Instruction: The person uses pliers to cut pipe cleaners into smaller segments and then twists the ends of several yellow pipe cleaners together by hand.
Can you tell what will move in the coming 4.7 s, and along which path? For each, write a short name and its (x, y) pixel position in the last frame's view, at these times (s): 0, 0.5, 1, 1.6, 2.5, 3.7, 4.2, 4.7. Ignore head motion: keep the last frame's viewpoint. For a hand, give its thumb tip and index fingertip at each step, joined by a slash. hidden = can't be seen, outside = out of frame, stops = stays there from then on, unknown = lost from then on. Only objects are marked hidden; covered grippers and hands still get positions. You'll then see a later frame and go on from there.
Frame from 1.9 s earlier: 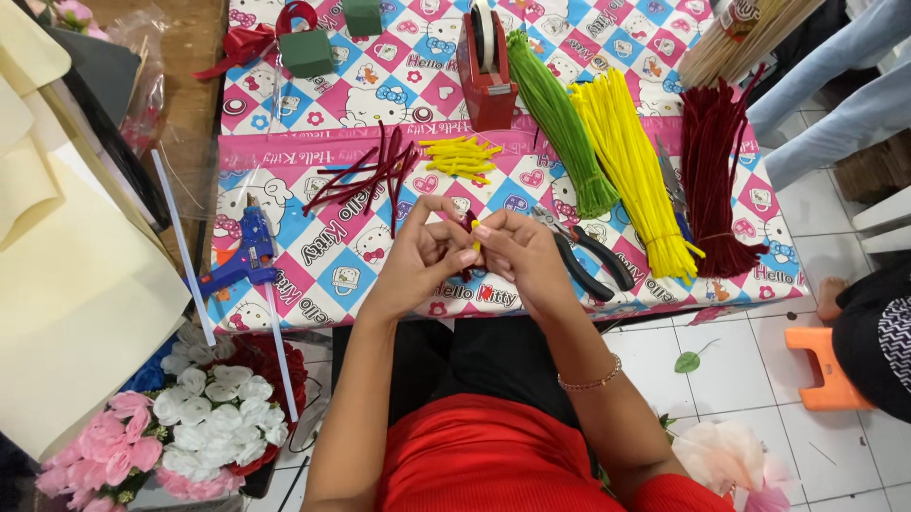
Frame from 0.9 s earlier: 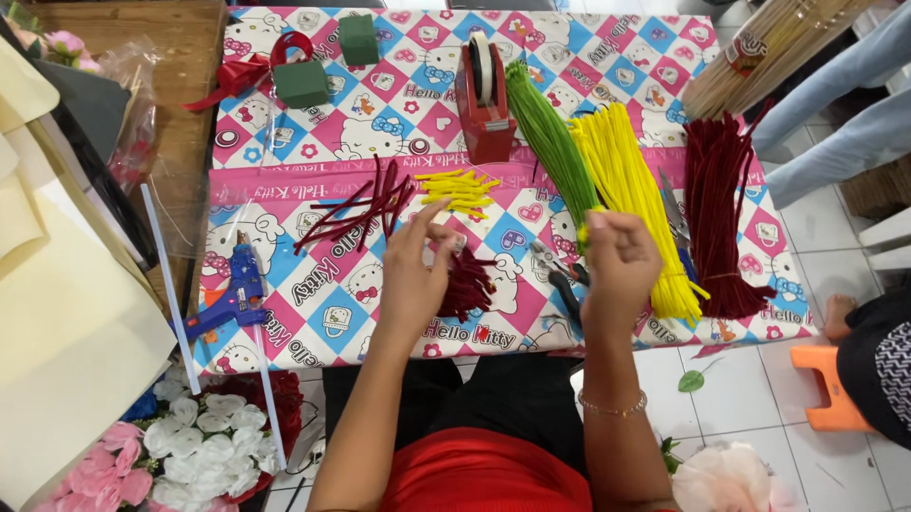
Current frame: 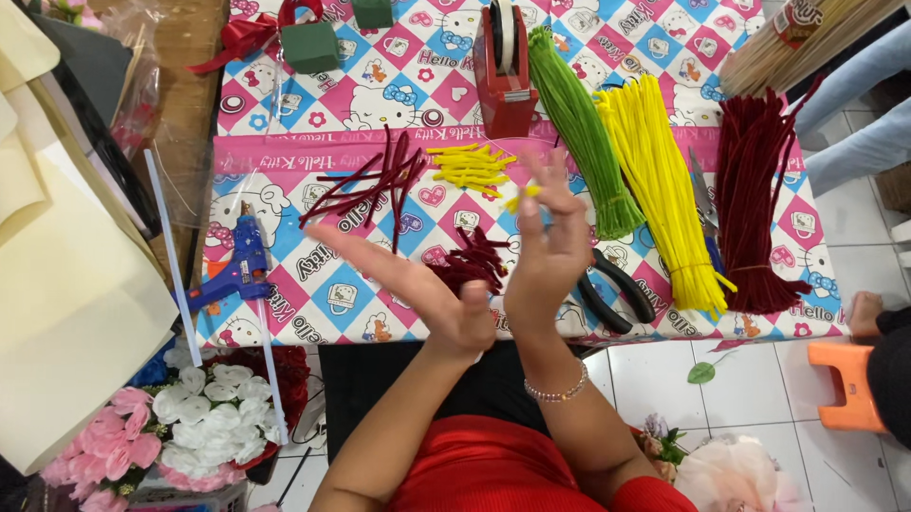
short yellow pipe cleaner piece: (522, 198) (570, 212) (498, 191) (486, 194) stops
short yellow pipe cleaner piece: hidden hidden hidden (445, 142) (456, 214) (465, 244) (474, 238) (491, 229)
left hand: (472, 291)/(327, 241) (384, 297)/(289, 270) (448, 176)/(449, 147) (437, 147)/(436, 140) (440, 207)/(439, 190) (474, 233)/(467, 219) (463, 235)/(464, 226) (485, 227)/(485, 218)
right hand: (526, 199)/(519, 200) (580, 212)/(580, 213) (514, 195)/(505, 181) (498, 190)/(511, 160) (482, 215)/(477, 205) (476, 244)/(475, 227) (476, 240)/(488, 219) (503, 230)/(505, 228)

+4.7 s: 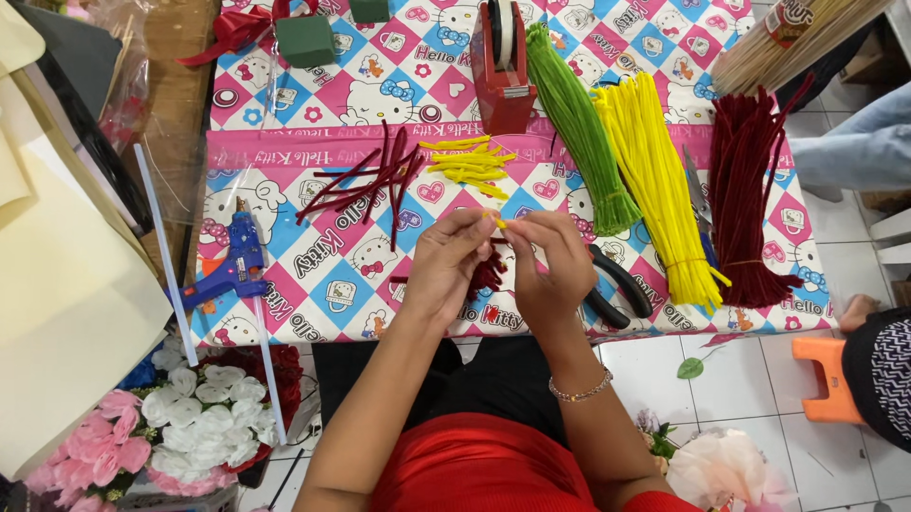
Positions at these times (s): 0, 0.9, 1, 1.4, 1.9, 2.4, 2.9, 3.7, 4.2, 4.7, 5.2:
short yellow pipe cleaner piece: (498, 222) (501, 200) stops
short yellow pipe cleaner piece: hidden hidden hidden (458, 144) (450, 204) (471, 226) (480, 232) (471, 234) (474, 228) (472, 225) (483, 237)
left hand: (486, 222)/(487, 213) (429, 151)/(428, 140) (435, 155)/(435, 146) (420, 144)/(425, 137) (448, 177)/(449, 163) (474, 209)/(482, 195) (475, 228)/(469, 219) (463, 221)/(458, 219) (466, 223)/(466, 222) (462, 214)/(461, 210) (484, 229)/(483, 226)
right hand: (507, 224)/(509, 222) (516, 189)/(510, 164) (494, 176)/(492, 152) (486, 163)/(488, 157) (467, 222)/(476, 193) (470, 243)/(462, 237) (488, 235)/(495, 223) (467, 242)/(476, 221) (489, 229)/(460, 237) (486, 233)/(475, 247) (492, 238)/(484, 259)

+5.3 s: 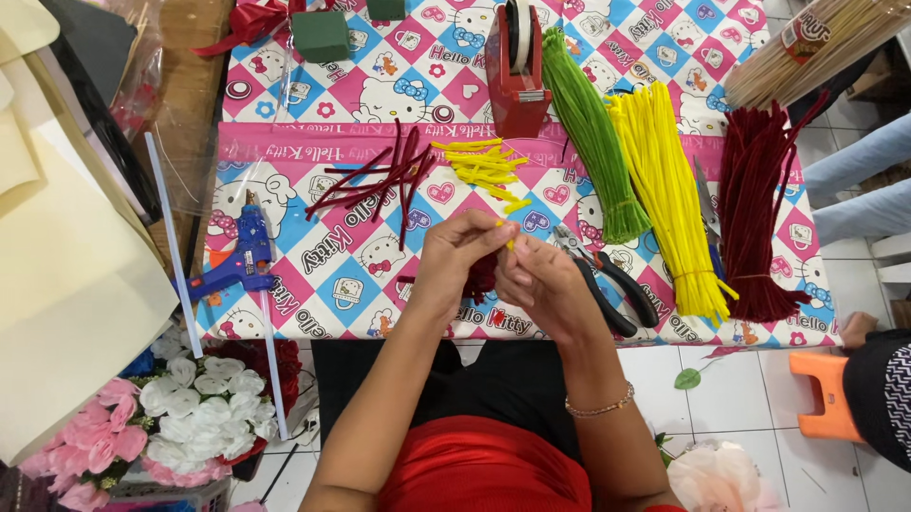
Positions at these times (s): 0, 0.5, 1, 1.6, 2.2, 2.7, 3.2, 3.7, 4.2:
short yellow pipe cleaner piece: (505, 235) (512, 201) (516, 198) hidden hidden hidden hidden hidden hidden
left hand: (510, 229)/(507, 226) (475, 170)/(469, 155) (475, 177)/(475, 172) (477, 159)/(474, 155) (486, 155)/(476, 131) (453, 131)/(464, 122) (461, 138)/(470, 125) (479, 150)/(483, 129) (476, 155)/(471, 147)
right hand: (517, 240)/(506, 259) (522, 205)/(520, 199) (518, 208)/(516, 191) (483, 148)/(488, 129) (506, 141)/(511, 135) (494, 147)/(497, 145) (491, 151)/(492, 145) (496, 155)/(497, 145) (495, 156)/(503, 145)

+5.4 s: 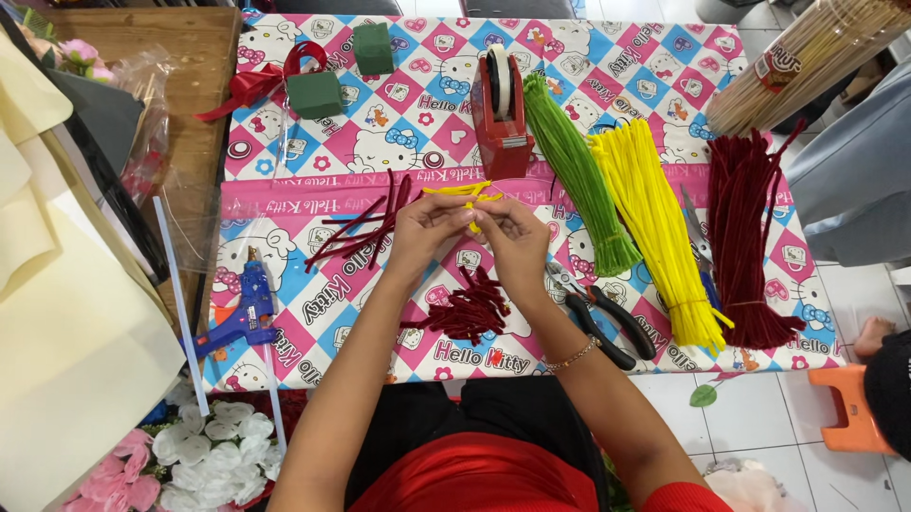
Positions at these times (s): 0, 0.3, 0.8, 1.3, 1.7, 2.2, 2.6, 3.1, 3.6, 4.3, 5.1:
short yellow pipe cleaner piece: (471, 216) (470, 219) (470, 218) (469, 208) (466, 210) (468, 206) (471, 204) (509, 227) hidden hidden hidden
left hand: (474, 214)/(471, 194) (470, 212)/(464, 195) (466, 215)/(458, 202) (458, 205)/(454, 197) (454, 207)/(450, 200) (457, 205)/(453, 198) (460, 203)/(454, 197) (462, 202)/(456, 196) (466, 209)/(469, 206) (460, 207)/(462, 202) (466, 203)/(464, 190)
right hand: (473, 212)/(475, 201) (472, 214)/(473, 202) (474, 211)/(459, 208) (464, 218)/(467, 196) (469, 220)/(469, 205) (478, 210)/(478, 204) (481, 203)/(480, 203) (508, 198)/(509, 205) (513, 226)/(520, 220) (496, 202)/(506, 201) (500, 199)/(506, 180)

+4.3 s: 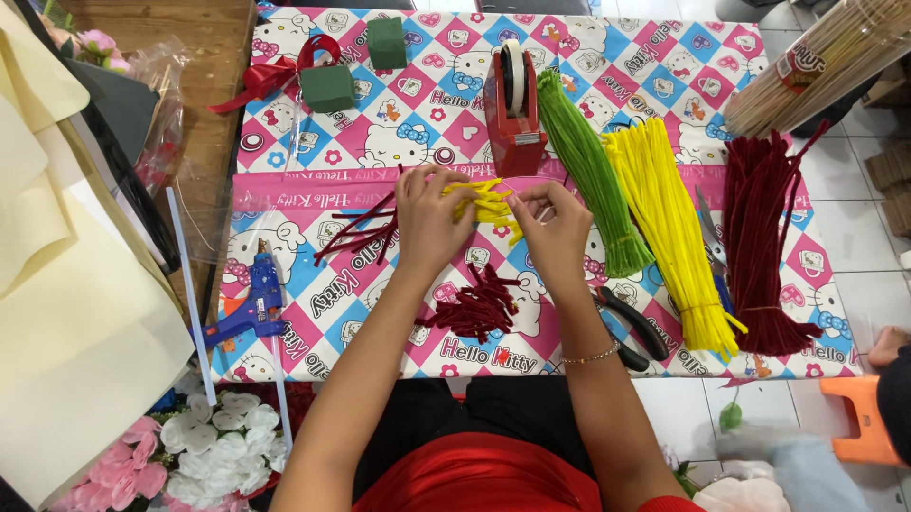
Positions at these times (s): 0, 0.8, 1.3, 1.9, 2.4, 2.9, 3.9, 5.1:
short yellow pipe cleaner piece: (491, 198) (499, 203) (483, 192) (459, 213) (467, 213) (492, 200) (484, 211) (478, 210)
left hand: (471, 205)/(473, 199) (477, 201)/(475, 187) (471, 192)/(464, 175) (458, 186)/(468, 186) (464, 196)/(468, 185) (473, 199)/(473, 190) (487, 204)/(483, 195) (466, 195)/(472, 195)
right hand: (508, 200)/(517, 199) (512, 197)/(518, 178) (514, 200)/(509, 182) (457, 231)/(451, 212) (463, 227)/(451, 216) (499, 203)/(509, 197) (482, 212)/(487, 207) (485, 212)/(474, 222)

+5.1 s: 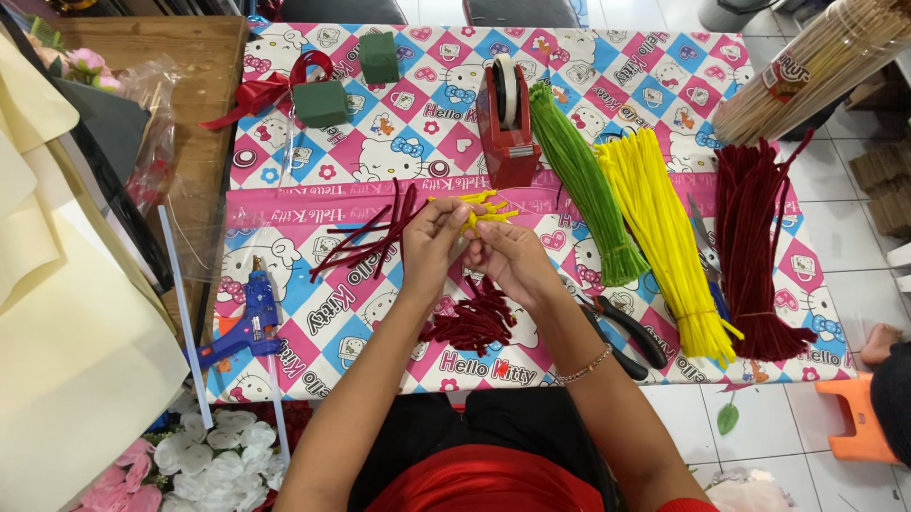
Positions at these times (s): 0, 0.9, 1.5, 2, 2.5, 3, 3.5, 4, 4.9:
short yellow pipe cleaner piece: (473, 220) (483, 218) (479, 217) (496, 218) (517, 230) hidden hidden hidden hidden
short yellow pipe cleaner piece: hidden hidden hidden hidden hidden (496, 215) (513, 208) (487, 226) (482, 222)
left hand: (460, 207)/(467, 206) (471, 213)/(468, 216) (465, 208)/(462, 213) (478, 219)/(466, 208) (449, 228)/(452, 226) (454, 224)/(454, 218) (479, 224)/(485, 216) (464, 219)/(469, 203) (479, 223)/(473, 195)
right hand: (480, 223)/(469, 232) (500, 212)/(493, 222) (487, 222)/(491, 214) (507, 222)/(509, 213) (535, 231)/(529, 228) (527, 224)/(517, 209) (527, 209)/(514, 203) (496, 235)/(485, 234) (486, 231)/(484, 235)

